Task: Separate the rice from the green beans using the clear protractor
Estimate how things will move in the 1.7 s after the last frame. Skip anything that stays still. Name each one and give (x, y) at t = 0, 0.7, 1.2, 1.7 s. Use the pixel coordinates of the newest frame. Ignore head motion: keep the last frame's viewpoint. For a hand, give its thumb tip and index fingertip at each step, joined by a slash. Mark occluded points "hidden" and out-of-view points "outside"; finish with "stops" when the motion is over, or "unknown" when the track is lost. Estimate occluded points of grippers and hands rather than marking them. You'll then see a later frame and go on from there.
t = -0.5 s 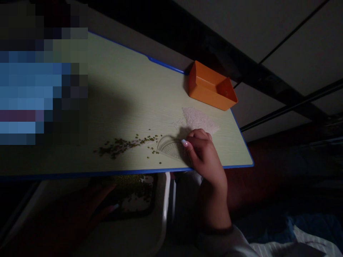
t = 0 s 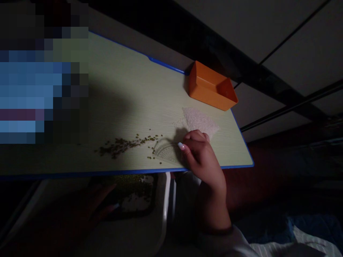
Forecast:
clear plastic protractor: (169, 151) (162, 145) (167, 150) (161, 150)
right hand: (180, 143)/(183, 158) (174, 139)/(175, 151) (178, 141)/(180, 154) (175, 144)/(176, 156)

